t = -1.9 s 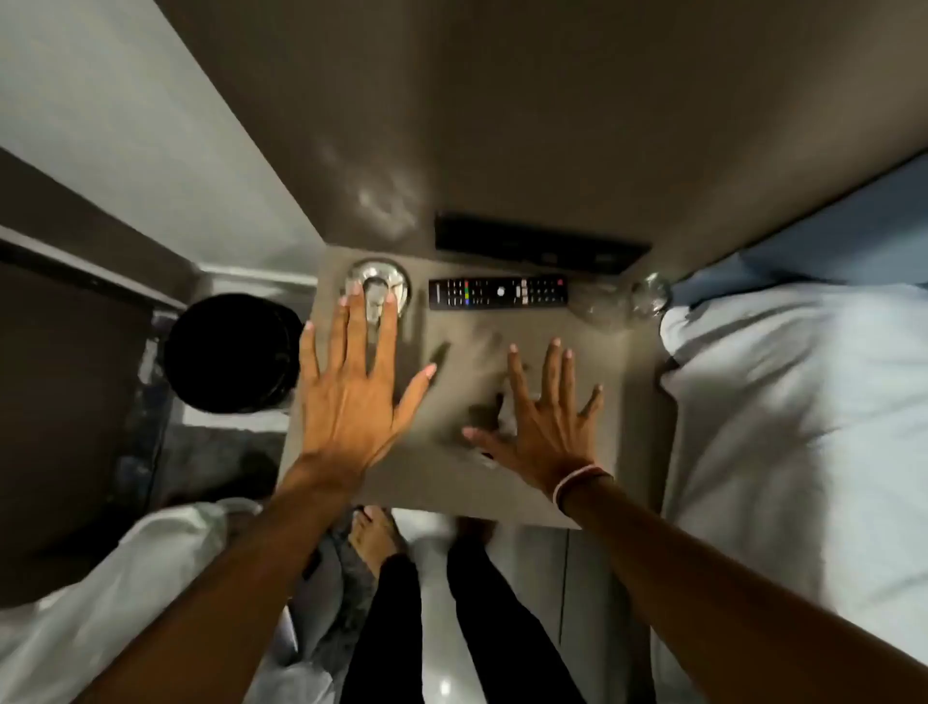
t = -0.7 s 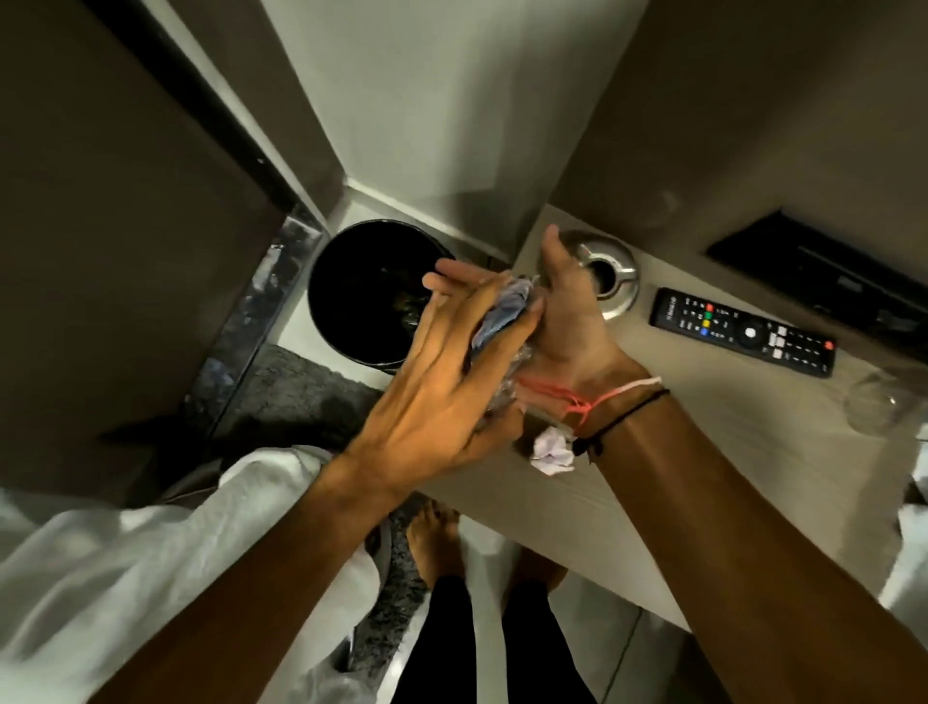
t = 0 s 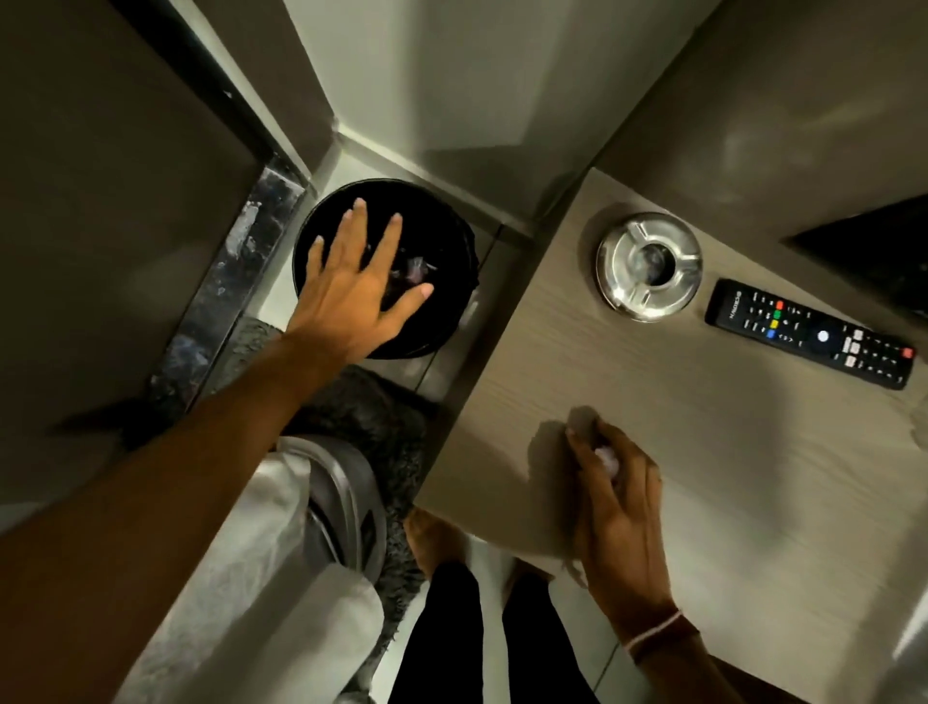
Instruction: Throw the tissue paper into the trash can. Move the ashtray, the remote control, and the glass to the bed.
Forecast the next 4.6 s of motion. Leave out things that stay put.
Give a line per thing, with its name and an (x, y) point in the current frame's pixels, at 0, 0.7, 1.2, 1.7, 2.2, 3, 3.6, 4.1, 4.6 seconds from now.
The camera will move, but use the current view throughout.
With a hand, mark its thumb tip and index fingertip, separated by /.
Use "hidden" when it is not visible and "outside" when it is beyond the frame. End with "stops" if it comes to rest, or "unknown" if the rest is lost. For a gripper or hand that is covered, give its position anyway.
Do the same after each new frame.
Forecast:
crumpled white tissue: (605, 462) (381, 285) stops
round steel ashtray: (648, 267) (648, 267) (648, 267) (652, 300) outside outside stops
black remote control: (812, 334) (812, 334) (812, 334) (780, 368) outside outside hidden hidden hidden
left hand: (427, 288)/(395, 215) (341, 329)/(280, 224) (651, 316)/(650, 206) (647, 360)/(707, 252) outside outside outside outside outside
right hand: (565, 485)/(575, 432) (421, 293)/(472, 196) (730, 332)/(798, 283) (782, 405)/(820, 365) outside outside outside outside outside

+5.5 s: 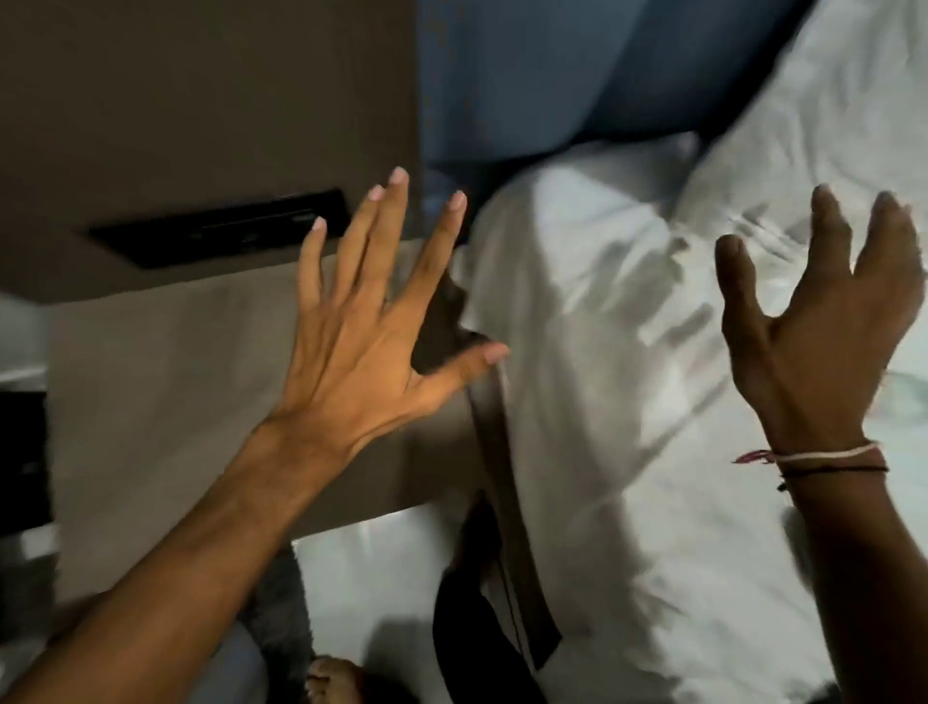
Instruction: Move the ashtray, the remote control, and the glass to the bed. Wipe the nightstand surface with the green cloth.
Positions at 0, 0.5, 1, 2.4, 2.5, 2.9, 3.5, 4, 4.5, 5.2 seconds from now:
green cloth: hidden outside outside (403, 421) (423, 437) (371, 457) (129, 456) (433, 366) (381, 278) (76, 380)
left hand: (500, 340)/(446, 209) outside outside (91, 514)/(56, 475) (98, 503)/(54, 468) (49, 548)/outside outside (163, 441)/(114, 389) (214, 372)/(171, 322) outside
right hand: (742, 240)/(832, 195) outside outside (398, 450)/(395, 396) (419, 470)/(419, 405) (310, 481)/(360, 425) (92, 496)/(80, 447) (409, 374)/(439, 333) (341, 276)/(375, 244) (33, 426)/(35, 372)

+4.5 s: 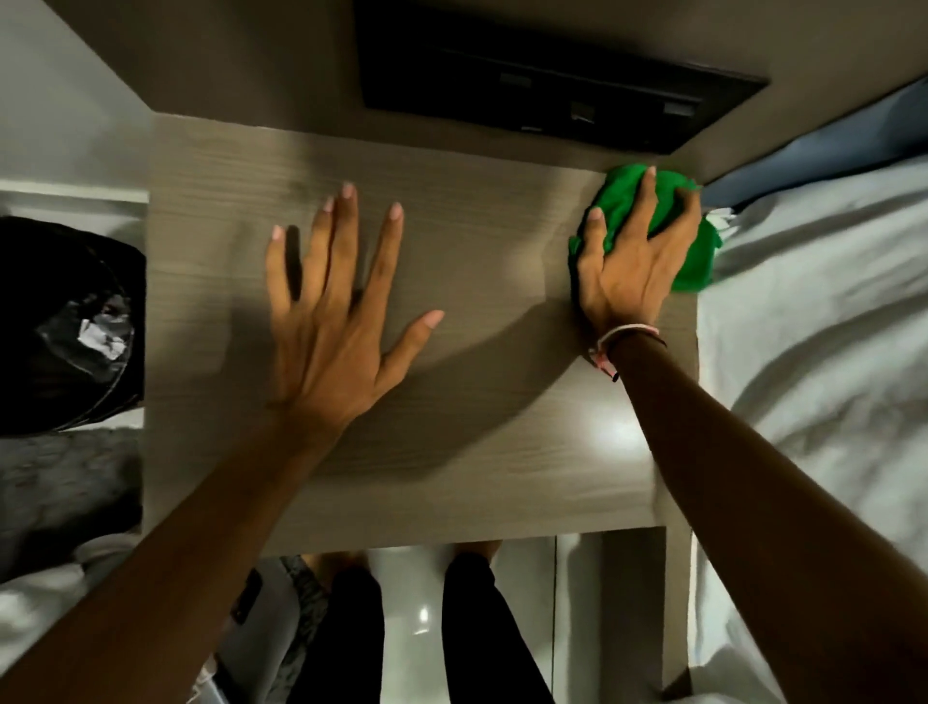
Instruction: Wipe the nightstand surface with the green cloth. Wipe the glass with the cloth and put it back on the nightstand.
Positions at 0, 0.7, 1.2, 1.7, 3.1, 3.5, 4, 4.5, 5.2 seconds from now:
clear drinking glass: hidden hidden hidden hidden outside outside outside outside (381, 390)
green cloth: (648, 229) (203, 254) (513, 311) (464, 337) hidden hidden (233, 324) (233, 324) (251, 332)
left hand: (433, 307)/(384, 211) (50, 374)/outside (363, 371)/(299, 271) (210, 390)/(115, 303) outside outside outside outside (247, 411)/(260, 291)
right hand: (601, 209)/(657, 177) (131, 309)/(141, 222) (462, 355)/(491, 292) (390, 366)/(438, 309) outside outside outside (881, 462)/outside (354, 410)/(368, 355)

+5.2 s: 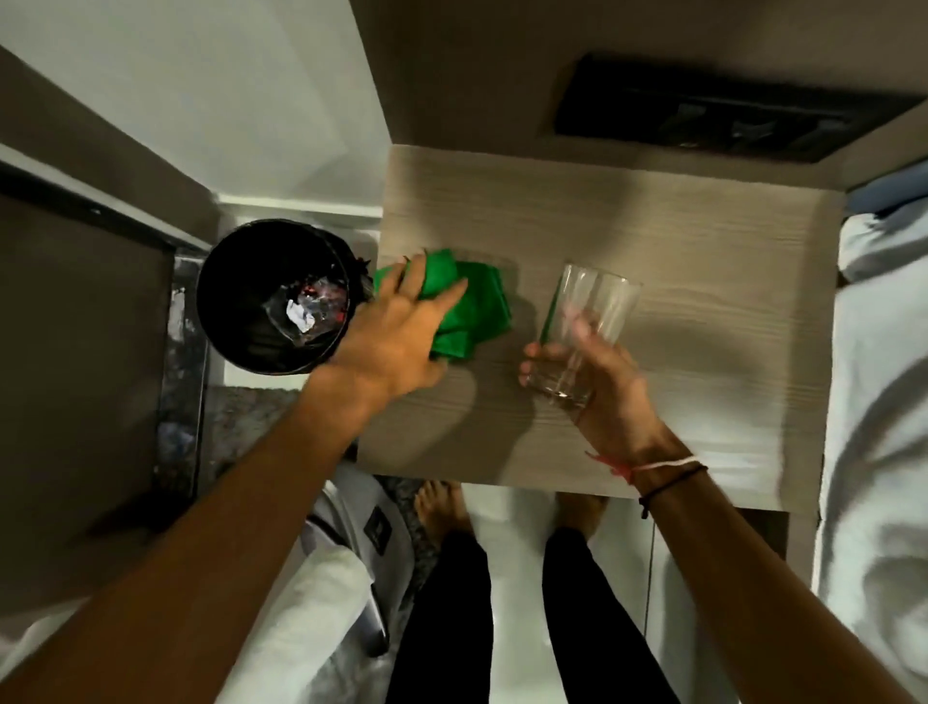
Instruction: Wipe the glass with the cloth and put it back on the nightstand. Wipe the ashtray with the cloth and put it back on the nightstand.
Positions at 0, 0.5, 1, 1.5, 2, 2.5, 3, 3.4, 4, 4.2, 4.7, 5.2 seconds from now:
clear drinking glass: (581, 334) (597, 326) (679, 305) (674, 289) (666, 350) (687, 357) (809, 287) (861, 200) (833, 198) stops
green cloth: (447, 303) (506, 195) (606, 371) (654, 366) (719, 285) (734, 286) (665, 354) (612, 295) (642, 268) (684, 256) outside outside
left hand: (444, 361)/(460, 271) (505, 223)/(507, 148) (584, 383)/(607, 286) (610, 389)/(673, 309) (652, 333)/(725, 224) (690, 337)/(754, 235) (631, 377)/(732, 282) (560, 332)/(647, 246) (608, 310)/(679, 220) (668, 290)/(726, 208) outside outside
right hand: (573, 341)/(551, 318) (616, 297)/(560, 300) (711, 297)/(628, 285) (698, 310)/(640, 306) (702, 317)/(649, 298) (723, 306)/(679, 294) (877, 233)/(765, 248) (851, 204)/(804, 185) (836, 199)/(784, 181) (875, 209)/(818, 195) outside outside

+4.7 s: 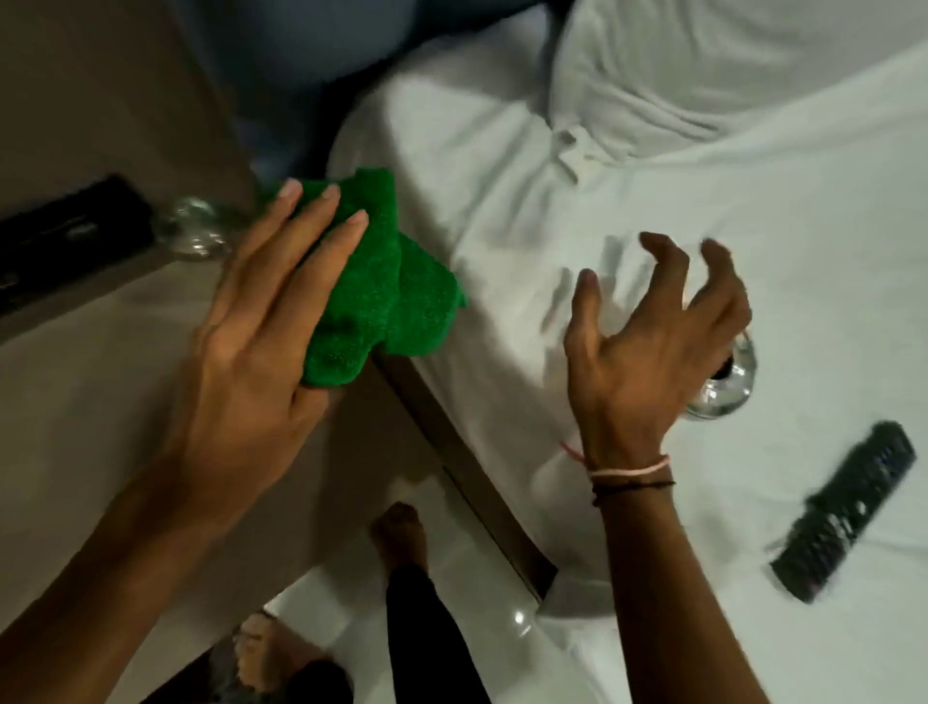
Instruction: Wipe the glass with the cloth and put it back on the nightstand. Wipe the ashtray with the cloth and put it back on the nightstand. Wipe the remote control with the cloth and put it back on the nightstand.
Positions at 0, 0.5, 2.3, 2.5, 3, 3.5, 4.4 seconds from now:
round steel ashtray: (713, 372) (665, 304) outside outside outside stops
green cloth: (370, 279) (431, 278) outside outside outside outside (854, 430)
left hand: (318, 327)/(344, 216) (372, 328)/(388, 222) outside outside outside outside (816, 439)/(895, 404)
right hand: (602, 270)/(656, 246) (651, 272)/(690, 238) (21, 450)/outside outside outside outside (847, 468)/outside

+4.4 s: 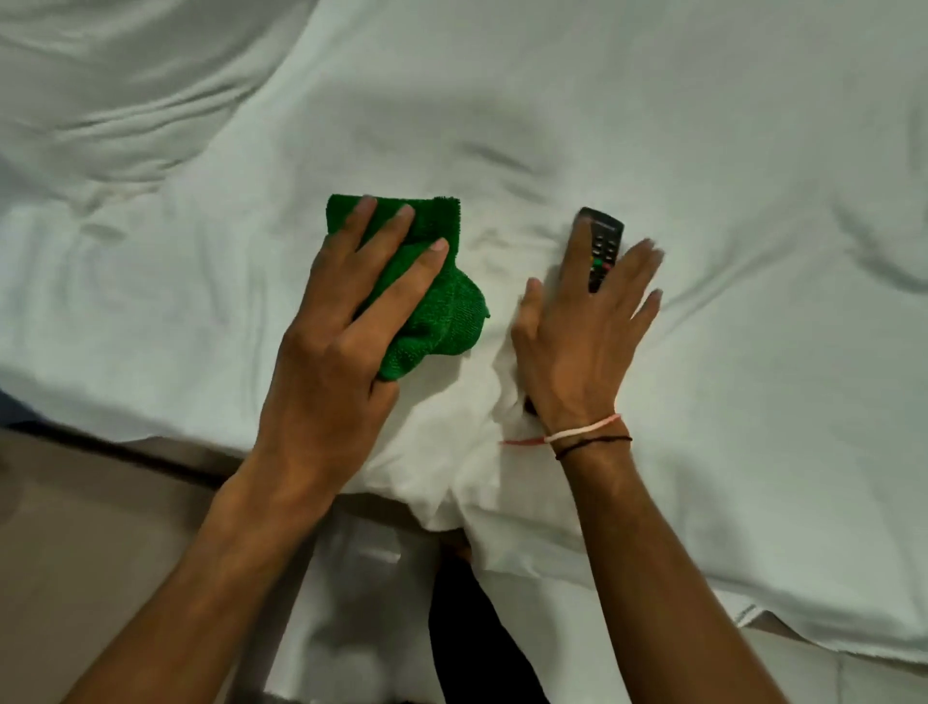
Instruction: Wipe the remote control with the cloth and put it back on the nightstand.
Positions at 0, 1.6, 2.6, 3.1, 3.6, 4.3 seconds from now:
black remote control: (576, 309) outside outside outside outside outside
green cloth: (409, 283) outside outside outside outside outside
left hand: (386, 315)/(419, 237) outside outside outside outside outside
right hand: (542, 284)/(595, 224) outside outside outside outside outside

